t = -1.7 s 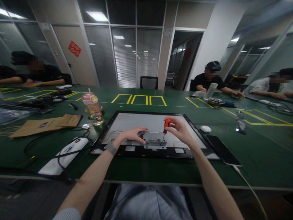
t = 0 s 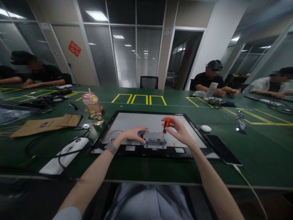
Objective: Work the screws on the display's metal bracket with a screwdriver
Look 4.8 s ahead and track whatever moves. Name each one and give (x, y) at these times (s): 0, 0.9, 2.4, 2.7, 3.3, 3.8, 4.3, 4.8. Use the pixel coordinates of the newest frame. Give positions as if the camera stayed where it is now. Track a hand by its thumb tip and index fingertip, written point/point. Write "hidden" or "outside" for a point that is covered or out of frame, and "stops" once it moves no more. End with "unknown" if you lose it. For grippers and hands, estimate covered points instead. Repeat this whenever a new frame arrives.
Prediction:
orange and black screwdriver: (165, 128) (166, 129) (165, 128) (165, 128) (165, 127) (158, 129) (158, 129) (154, 130)
right hand: (165, 128)/(164, 119) (165, 129)/(164, 122) (165, 128)/(164, 117) (164, 129)/(163, 118) (166, 128)/(165, 115) (157, 128)/(163, 120) (157, 129)/(163, 120) (155, 131)/(154, 122)

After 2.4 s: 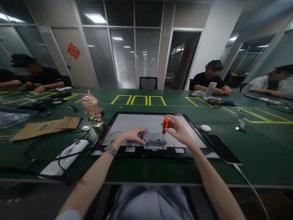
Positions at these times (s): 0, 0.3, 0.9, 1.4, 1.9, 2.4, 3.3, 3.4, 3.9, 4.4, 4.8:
orange and black screwdriver: (164, 128) (165, 128) (165, 128) (158, 130) (158, 130) (154, 131) (153, 133) (153, 132) (152, 131) stops
right hand: (165, 129)/(164, 117) (164, 130)/(163, 119) (165, 128)/(165, 115) (157, 129)/(163, 120) (157, 129)/(162, 120) (155, 132)/(154, 122) (154, 131)/(152, 126) (155, 129)/(152, 124) (156, 128)/(153, 121) stops

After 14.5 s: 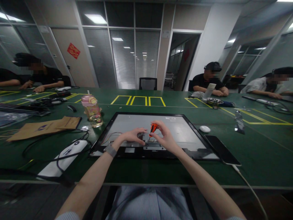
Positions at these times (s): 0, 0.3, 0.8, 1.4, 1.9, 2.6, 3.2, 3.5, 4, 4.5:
orange and black screwdriver: (152, 131) (153, 130) (172, 117) (171, 132) (170, 133) (170, 133) hidden hidden hidden hidden
silver metal bracket: (154, 142) (154, 142) (154, 142) (154, 142) (154, 141) (153, 137) (153, 134) (153, 135) (153, 136) (153, 140)
right hand: (152, 132)/(152, 123) (155, 130)/(154, 120) (170, 120)/(168, 110) (170, 133)/(168, 131) (165, 146)/(160, 133) (164, 140)/(162, 132) (162, 138)/(160, 133) (161, 138)/(160, 133) (163, 141)/(163, 134) (164, 145)/(162, 135)

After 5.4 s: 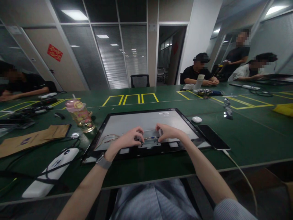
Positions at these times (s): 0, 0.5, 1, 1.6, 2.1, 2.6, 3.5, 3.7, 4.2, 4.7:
orange and black screwdriver: hidden hidden hidden hidden hidden hidden (167, 128) (166, 126) (142, 128) (141, 129)
left hand: (142, 144)/(144, 143) (143, 143)/(144, 146) (142, 144)/(143, 146) (140, 139)/(143, 140) (142, 141)/(145, 144) (142, 143)/(143, 146) (141, 141)/(142, 144) (142, 132)/(143, 133) (140, 123)/(142, 118) (138, 123)/(137, 121)
right hand: (160, 142)/(157, 132) (160, 142)/(157, 132) (160, 141)/(157, 133) (159, 141)/(157, 133) (160, 141)/(157, 133) (160, 141)/(157, 133) (166, 131)/(167, 128) (166, 127)/(168, 128) (145, 129)/(144, 133) (152, 125)/(149, 126)

